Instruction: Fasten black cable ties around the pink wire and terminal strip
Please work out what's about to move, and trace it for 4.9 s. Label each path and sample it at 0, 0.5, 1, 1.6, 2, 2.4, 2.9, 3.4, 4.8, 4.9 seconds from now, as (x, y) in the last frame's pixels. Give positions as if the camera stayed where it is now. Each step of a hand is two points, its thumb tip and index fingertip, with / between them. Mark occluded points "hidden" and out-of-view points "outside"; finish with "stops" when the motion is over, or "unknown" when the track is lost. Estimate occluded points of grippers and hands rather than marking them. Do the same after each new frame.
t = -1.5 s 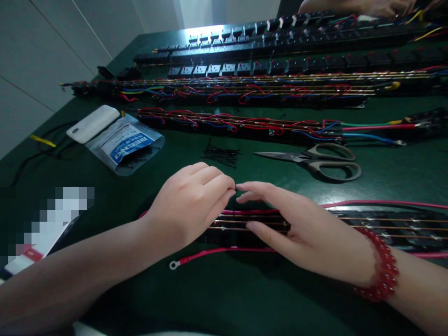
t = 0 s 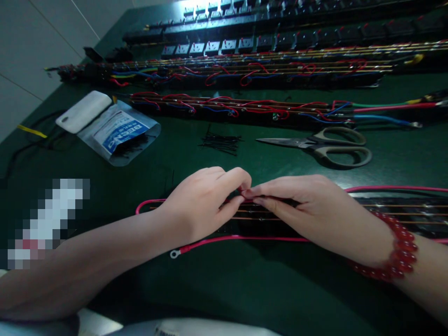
black terminal strip with pink wire: (343, 216) (343, 216) (344, 215) (343, 216) (344, 216) (344, 216) (339, 215) (320, 213) (304, 217) (304, 217)
black cable tie: hidden hidden hidden hidden hidden hidden (255, 193) (267, 181) (248, 198) (248, 201)
left hand: (234, 192)/(245, 192) (236, 194)/(242, 193) (236, 196)/(243, 196) (257, 234)/(246, 198) (249, 224)/(244, 198) (249, 225)/(245, 198) (239, 223)/(241, 198) (238, 231)/(218, 200) (243, 221)/(241, 200) (244, 221)/(239, 200)
right hand: (260, 193)/(239, 198) (256, 196)/(245, 204) (255, 196)/(245, 202) (255, 200)/(245, 209) (254, 198)/(245, 205) (254, 196)/(248, 205) (270, 186)/(258, 192) (275, 175)/(267, 178) (259, 198)/(249, 202) (255, 200)/(249, 201)

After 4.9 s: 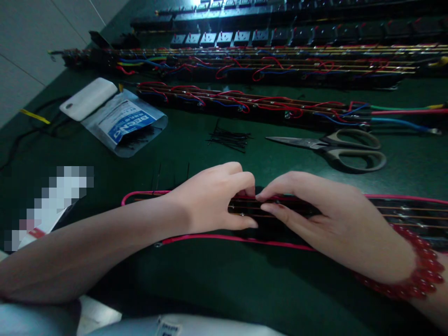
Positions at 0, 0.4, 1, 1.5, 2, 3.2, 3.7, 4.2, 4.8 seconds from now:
black terminal strip with pink wire: (316, 220) (316, 218) (313, 218) (311, 217) (308, 220) (307, 216) (307, 216) (305, 216) (304, 215)
black cable tie: (258, 201) (266, 217) (263, 215) (263, 216) (255, 209) (260, 188) stops
left hand: (251, 220)/(247, 199) (249, 220)/(254, 190) (249, 221)/(255, 192) (251, 222)/(254, 196) (252, 220)/(242, 200) (259, 221)/(266, 178) (257, 211)/(261, 192) (261, 211)/(264, 193) (263, 208)/(266, 190)
right hand: (267, 200)/(259, 200) (267, 214)/(260, 220) (269, 211)/(267, 213) (264, 207)/(259, 214) (259, 217)/(258, 214) (267, 203)/(259, 206) (274, 188)/(269, 191) (274, 185)/(267, 189) (272, 189)/(268, 189)

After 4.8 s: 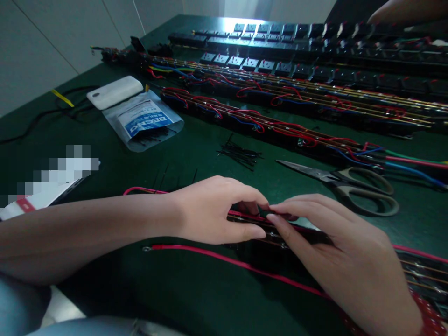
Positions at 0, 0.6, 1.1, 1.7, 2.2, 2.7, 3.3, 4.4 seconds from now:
left hand: (265, 232)/(269, 213) (260, 230)/(266, 215) (259, 227)/(268, 213) (260, 227)/(272, 207) (257, 224)/(271, 208) (252, 213)/(264, 217) (246, 207)/(261, 218) (246, 207)/(259, 218)
right hand: (277, 214)/(273, 213) (278, 217)/(276, 214) (277, 213)/(273, 213) (276, 215)/(269, 216) (276, 216)/(265, 217) (275, 218)/(269, 222) stops

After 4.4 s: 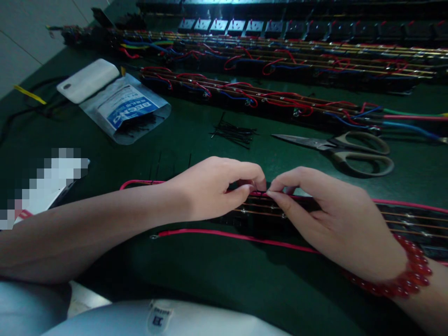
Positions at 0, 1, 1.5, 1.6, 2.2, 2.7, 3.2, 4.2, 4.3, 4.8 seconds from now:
black cable tie: (263, 191) (263, 191) (263, 191) (263, 191) (264, 191) (265, 190) (265, 191) (262, 185) (264, 180) (257, 177)
left hand: (246, 185)/(260, 194) (246, 185)/(260, 194) (246, 186)/(260, 194) (247, 187)/(261, 195) (247, 186)/(261, 194) (254, 191)/(259, 196) (254, 191)/(256, 196) (253, 192)/(259, 193) (255, 190)/(258, 192) (255, 182)/(254, 186)
right hand: (277, 188)/(272, 194) (275, 191)/(272, 196) (273, 190)/(270, 195) (274, 190)/(270, 195) (275, 188)/(271, 193) (274, 191)/(267, 194) (277, 192)/(266, 197) (279, 184)/(278, 187) (276, 188)/(274, 191) (259, 211)/(264, 197)

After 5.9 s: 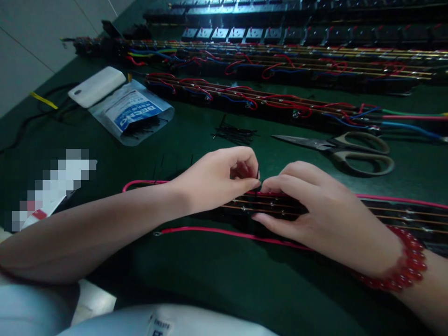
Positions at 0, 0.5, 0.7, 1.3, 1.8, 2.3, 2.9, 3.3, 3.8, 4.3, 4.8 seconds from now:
black terminal strip with pink wire: (314, 213) (312, 215) (312, 215) (294, 208) (282, 210) (281, 209) (281, 209) (281, 209) (283, 208) (280, 207) (285, 204)
black cable tie: (258, 177) (258, 182) (261, 176) (241, 165) (235, 169) (235, 169) (235, 169) (235, 169) (235, 169) (235, 169) hidden
black cable tie: hidden hidden hidden (242, 141) (242, 141) (242, 145) (241, 153) (239, 150) (241, 150) (242, 152) (287, 148)
left hand: (257, 181)/(253, 181) (253, 183)/(254, 185) (249, 185)/(255, 186) (246, 171)/(240, 181) (235, 154)/(231, 158) (237, 157)/(233, 157) (234, 158)/(230, 163) (242, 163)/(231, 166) (238, 161)/(234, 161) (241, 165)/(236, 165) (253, 164)/(280, 162)
right hand: (259, 209)/(260, 194) (256, 212)/(260, 195) (257, 213)/(263, 194) (265, 211)/(262, 187) (267, 205)/(265, 193) (264, 206)/(263, 193) (265, 204)/(263, 191) (264, 204)/(262, 191) (264, 204)/(261, 191) (264, 204)/(259, 193) (291, 168)/(291, 149)

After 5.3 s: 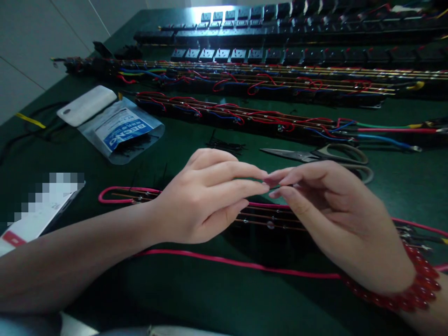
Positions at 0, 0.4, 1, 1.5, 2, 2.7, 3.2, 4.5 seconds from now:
black cable tie: (272, 188) (267, 199) (259, 215) (251, 217) (250, 200) (257, 198) stops
left hand: (244, 197)/(265, 195) (248, 230)/(244, 203) (235, 222)/(236, 206) (236, 222)/(236, 207) (240, 226)/(259, 186) (240, 225)/(255, 196) stops
right hand: (280, 190)/(276, 181) (273, 196)/(268, 191) (276, 222)/(264, 222) (266, 224)/(255, 228) (257, 218)/(256, 225) (266, 199)/(263, 201) (266, 199)/(263, 198) (267, 198)/(261, 201)

